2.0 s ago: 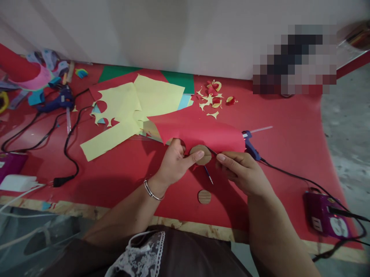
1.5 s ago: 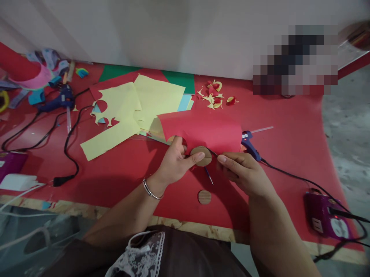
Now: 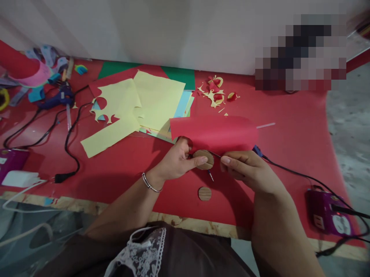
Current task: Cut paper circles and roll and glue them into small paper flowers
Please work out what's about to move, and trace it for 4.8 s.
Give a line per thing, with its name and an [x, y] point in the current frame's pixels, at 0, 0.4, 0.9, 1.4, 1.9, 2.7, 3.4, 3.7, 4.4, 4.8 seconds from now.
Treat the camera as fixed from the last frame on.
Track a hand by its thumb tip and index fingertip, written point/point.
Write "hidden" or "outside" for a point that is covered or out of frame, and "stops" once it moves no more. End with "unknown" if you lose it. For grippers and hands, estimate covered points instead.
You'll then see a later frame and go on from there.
red paper sheet: [213, 132] [212, 132] [208, 129] [208, 125] [214, 131] [213, 133] [213, 132] [213, 133] [212, 134] [213, 136]
larger cardboard disc: [203, 159] [203, 159] [203, 159] [198, 147] [202, 151] [203, 154] [205, 156] [205, 159] [203, 161] [204, 165]
small thread snips: [218, 155] [218, 155] [219, 150] [220, 146] [217, 153] [219, 154] [219, 155] [219, 157] [218, 159] [218, 162]
left hand: [215, 162]/[208, 149] [211, 160]/[202, 146] [214, 164]/[200, 144] [205, 148]/[200, 147] [211, 152]/[205, 153] [215, 157]/[206, 162] [215, 159]/[204, 163] [216, 165]/[206, 167] [214, 167]/[207, 168] [215, 174]/[203, 172]
right hand: [221, 157]/[227, 174] [222, 157]/[228, 173] [209, 156]/[211, 159] [215, 151]/[214, 158] [218, 152]/[225, 169] [220, 155]/[227, 170] [220, 157]/[238, 172] [220, 159]/[233, 174] [219, 160]/[235, 176] [218, 164]/[224, 177]

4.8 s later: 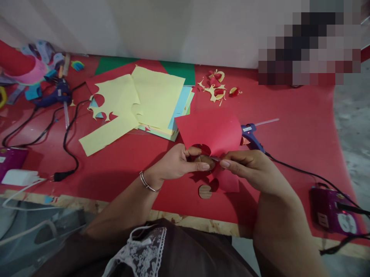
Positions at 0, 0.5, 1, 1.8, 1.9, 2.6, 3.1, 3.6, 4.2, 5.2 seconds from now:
red paper sheet: [214, 133] [213, 133] [213, 133] [214, 131] [213, 128] [211, 129] [212, 127] [217, 126] stops
larger cardboard disc: [205, 162] [204, 167] [204, 168] [205, 159] [206, 158] [207, 160] [206, 156] [197, 145] [198, 145] [209, 157]
small thread snips: [219, 160] [218, 162] [218, 162] [231, 157] [232, 157] [226, 151] [225, 150] [222, 149] [219, 151] [224, 152]
left hand: [216, 172]/[204, 170] [216, 175]/[209, 173] [214, 175]/[206, 171] [216, 164]/[196, 159] [217, 164]/[196, 158] [223, 167]/[210, 158] [219, 161]/[210, 153] [204, 147]/[198, 151] [206, 148]/[201, 151] [220, 161]/[214, 159]
right hand: [219, 161]/[225, 175] [217, 166]/[224, 177] [216, 165]/[227, 177] [225, 163]/[233, 170] [226, 163]/[233, 170] [217, 158]/[219, 161] [215, 155]/[217, 159] [218, 154]/[219, 162] [218, 154]/[223, 167] [222, 155]/[229, 170]

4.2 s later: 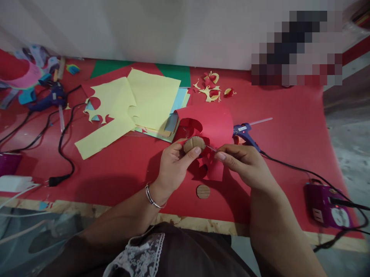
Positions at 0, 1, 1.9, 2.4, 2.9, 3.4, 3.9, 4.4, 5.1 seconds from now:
larger cardboard disc: [194, 145] [205, 157] [181, 140] [184, 139] [199, 150] [204, 159] [204, 161] [206, 159] [200, 150]
small thread snips: [215, 150] [219, 151] [217, 155] [217, 163] [230, 149] [223, 150] [222, 150] [225, 148] [219, 149]
left hand: [202, 148]/[197, 151] [216, 160]/[210, 159] [187, 145]/[185, 143] [192, 143]/[183, 136] [208, 154]/[200, 149] [215, 166]/[204, 161] [214, 164]/[208, 156] [209, 149]/[205, 153] [205, 149]/[204, 149]
right hand: [214, 153]/[219, 166] [217, 154]/[226, 169] [213, 157]/[219, 172] [210, 167]/[215, 175] [221, 156]/[226, 162] [212, 154]/[213, 159] [212, 155]/[217, 162] [213, 152]/[219, 159] [212, 153]/[215, 159]

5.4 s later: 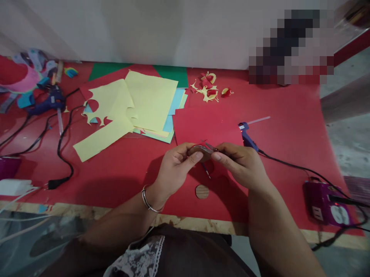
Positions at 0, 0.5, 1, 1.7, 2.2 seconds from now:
larger cardboard disc: [199, 152] [202, 155] [201, 157] [196, 157] [186, 161]
small thread snips: [213, 149] [214, 153] [214, 154] [217, 147] [222, 143]
left hand: [207, 152]/[205, 151] [210, 155]/[208, 154] [208, 158]/[208, 156] [203, 157]/[197, 156] [195, 159]/[180, 172]
right hand: [210, 153]/[212, 162] [213, 154]/[219, 167] [214, 156]/[221, 170] [214, 151]/[221, 162] [215, 145]/[227, 156]

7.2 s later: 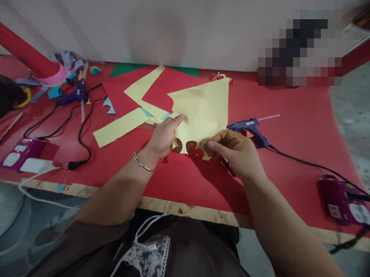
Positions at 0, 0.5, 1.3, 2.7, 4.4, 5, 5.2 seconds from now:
small thread snips: [227, 165] [227, 165] [227, 165] [227, 165] [222, 147] [209, 159] [208, 160]
smaller cardboard disc: [207, 145] [209, 144] [205, 137] [195, 130] [195, 137] [196, 149] [197, 151]
yellow paper sheet with cut-outs: [201, 112] [197, 119] [198, 121] [186, 120] [188, 118] [195, 129] [197, 130]
right hand: [207, 142]/[213, 144] [209, 139]/[217, 143] [216, 133]/[214, 140] [224, 141]/[227, 145] [223, 140]/[228, 158] [204, 162]/[206, 166] [203, 164]/[207, 169]

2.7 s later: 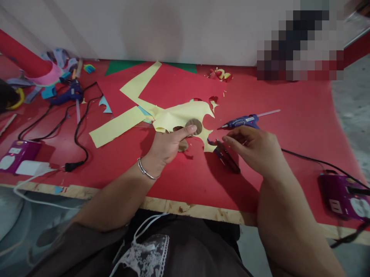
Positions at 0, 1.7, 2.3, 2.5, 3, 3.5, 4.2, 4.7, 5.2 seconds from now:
small thread snips: [227, 158] [221, 145] [208, 157] [207, 158] [208, 160] [208, 158] [212, 152] [211, 148] [210, 149]
smaller cardboard disc: [194, 127] [193, 135] [195, 147] [195, 149] [196, 151] [197, 149] [197, 139] [196, 134] [199, 137]
yellow paper sheet with cut-outs: [184, 117] [186, 115] [194, 126] [195, 127] [195, 130] [195, 127] [190, 124] [188, 123] [191, 125]
left hand: [200, 126]/[192, 123] [199, 134]/[191, 130] [201, 149]/[201, 138] [201, 152]/[201, 139] [202, 155]/[202, 142] [201, 153]/[202, 138] [204, 140]/[193, 138] [200, 134]/[195, 137] [203, 137]/[198, 141]
right hand: [223, 138]/[227, 142] [222, 138]/[227, 156] [203, 161]/[206, 164] [202, 162]/[206, 167] [202, 163]/[208, 169] [202, 161]/[206, 167] [206, 153]/[208, 158] [210, 151]/[209, 153] [209, 151]/[209, 155]

